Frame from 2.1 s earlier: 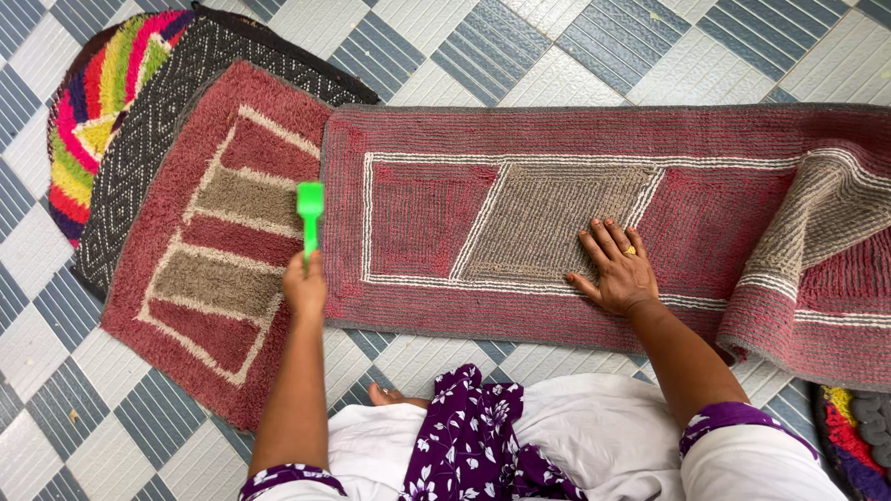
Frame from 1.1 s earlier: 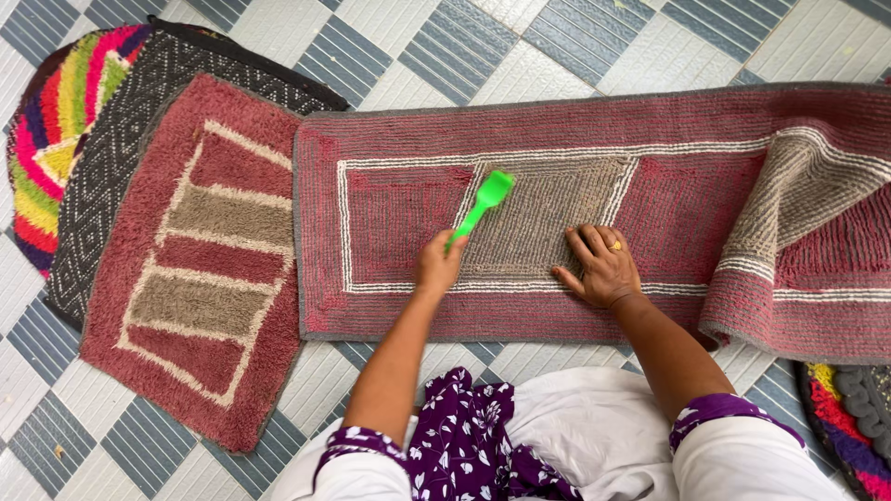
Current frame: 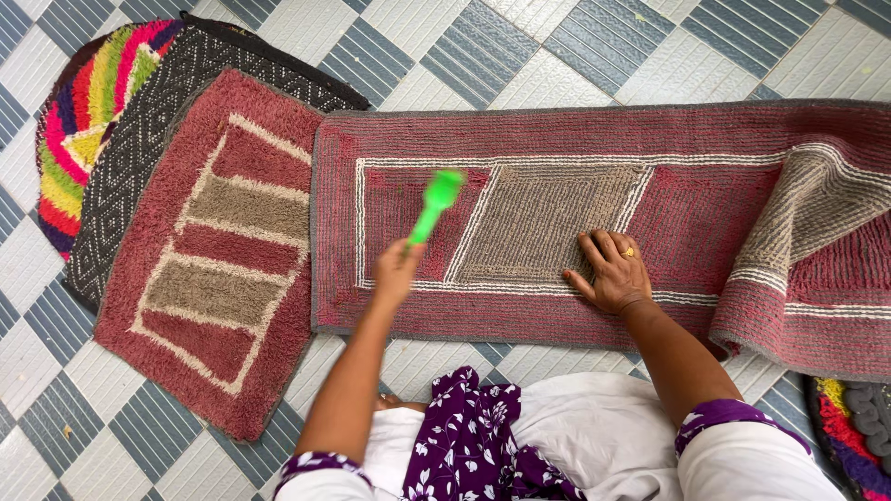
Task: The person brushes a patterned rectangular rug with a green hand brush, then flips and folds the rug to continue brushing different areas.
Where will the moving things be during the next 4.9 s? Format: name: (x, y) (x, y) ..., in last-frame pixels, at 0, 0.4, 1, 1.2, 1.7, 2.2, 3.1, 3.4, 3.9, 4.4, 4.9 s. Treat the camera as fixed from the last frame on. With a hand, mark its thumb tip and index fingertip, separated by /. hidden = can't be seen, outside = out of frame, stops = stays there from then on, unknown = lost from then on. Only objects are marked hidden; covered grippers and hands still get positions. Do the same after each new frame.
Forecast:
green hand brush: (434, 206) (572, 218) (370, 228) (346, 235) (382, 210) (605, 223) (341, 236) (315, 245) (390, 206) (383, 171) (546, 221)
long red patterned runner rug: (657, 227) (657, 227) (657, 227) (657, 227) (657, 227) (657, 227) (657, 227) (657, 227) (652, 208) (655, 218) (654, 206)
left hand: (421, 245)/(422, 243) (551, 251)/(544, 246) (358, 262)/(355, 260) (333, 270)/(330, 269) (376, 256)/(376, 254) (586, 253)/(580, 251) (329, 270)/(325, 268) (311, 275)/(311, 277) (393, 245)/(388, 246) (383, 217)/(375, 215) (526, 262)/(518, 259)
right hand: (566, 273)/(582, 233) (568, 271)/(586, 230) (567, 271)/(585, 231) (565, 273)/(581, 232) (566, 271)/(581, 231) (575, 270)/(590, 239) (569, 265)/(592, 241) (569, 265)/(592, 243) (561, 237)/(589, 215) (579, 257)/(611, 222) (584, 270)/(621, 211)

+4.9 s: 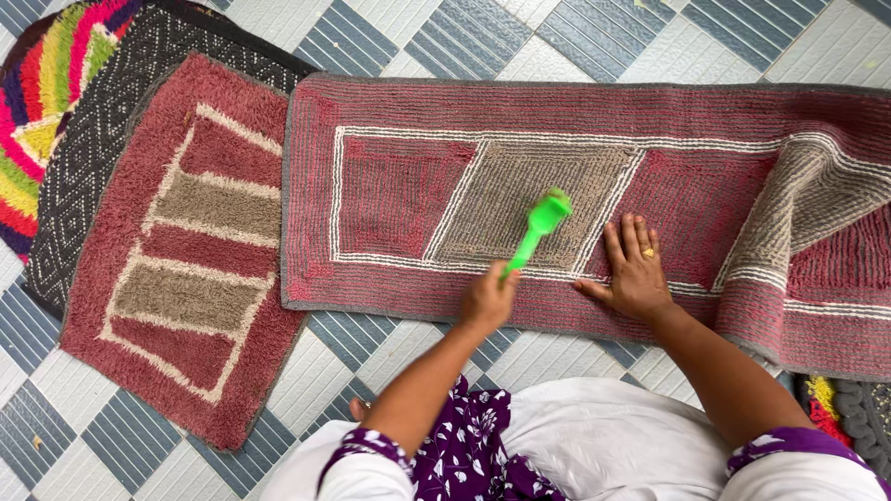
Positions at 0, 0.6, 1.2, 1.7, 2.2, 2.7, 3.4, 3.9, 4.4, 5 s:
green hand brush: (539, 230) (445, 227) (362, 244) (574, 262) (443, 244) (312, 244) (501, 264) (348, 263) (516, 267) (372, 259)
left hand: (518, 271)/(510, 268) (426, 264)/(417, 260) (362, 281)/(355, 283) (555, 293)/(544, 288) (428, 277)/(419, 276) (322, 278)/(316, 279) (480, 291)/(469, 283) (335, 294)/(327, 291) (493, 297)/(483, 291) (360, 290)/(352, 287)
right hand: (577, 281)/(616, 220) (581, 286)/(615, 225) (580, 289)/(618, 231) (607, 320)/(603, 258) stops

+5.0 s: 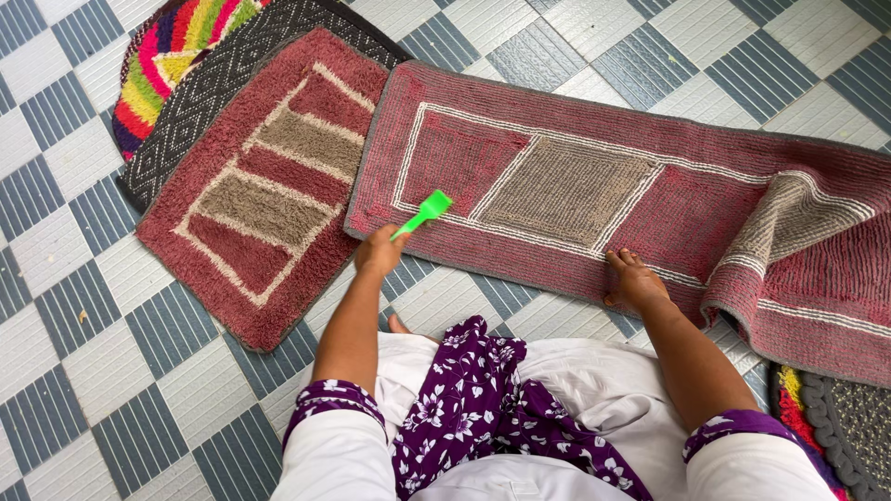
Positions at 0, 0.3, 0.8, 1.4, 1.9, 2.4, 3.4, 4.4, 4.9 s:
green hand brush: (425, 213) (360, 201) (569, 259) (440, 222) (411, 203) (563, 274) (418, 207) (353, 163) (352, 123)
long red patterned runner rug: (651, 218) (651, 218) (651, 218) (651, 218) (651, 218) (651, 218) (651, 218) (651, 218) (643, 196)
left hand: (409, 235)/(400, 235) (354, 227)/(345, 229) (549, 279)/(536, 281) (424, 239)/(411, 240) (400, 231)/(390, 234) (539, 297)/(529, 297) (403, 234)/(393, 239) (371, 200)/(344, 194) (365, 163)/(343, 156)
right hand: (610, 305)/(610, 251) (609, 305)/(609, 251) (607, 303)/(607, 247) (606, 304)/(606, 248) (604, 302)/(605, 248) (602, 299)/(603, 245) (599, 299)/(601, 245) (568, 274)/(587, 227) (559, 258)/(582, 214)

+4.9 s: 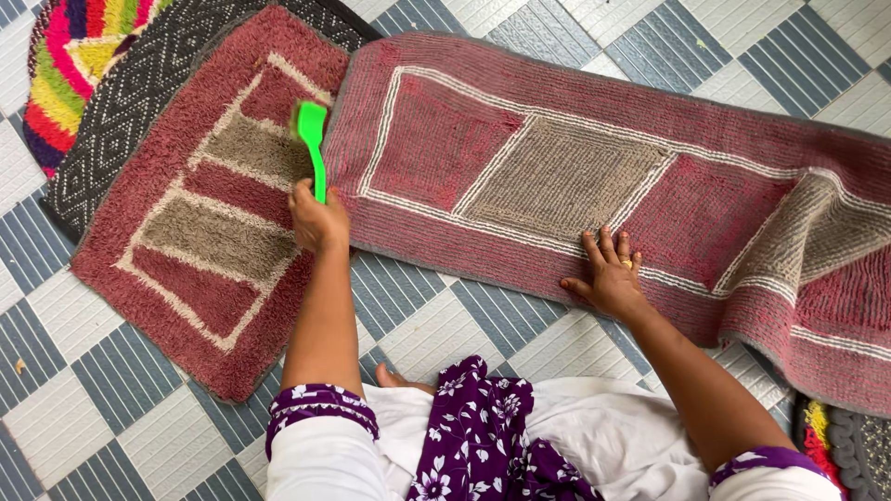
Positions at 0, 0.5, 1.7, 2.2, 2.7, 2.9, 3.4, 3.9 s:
green hand brush: (313, 142) (473, 186) (405, 244) (471, 250) (369, 231) (309, 228) (383, 216) (379, 210)
left hand: (333, 188)/(306, 181) (457, 234)/(444, 239) (392, 276)/(379, 279) (449, 283)/(439, 282) (370, 261)/(364, 270) (329, 255)/(332, 263) (378, 244)/(374, 255) (381, 239)/(377, 247)
right hand: (561, 284)/(586, 232) (637, 285)/(670, 236) (633, 305)/(667, 248) (599, 329)/(605, 269) (602, 339)/(607, 281) (602, 337)/(607, 279) (606, 337)/(612, 276) (601, 322)/(613, 279)

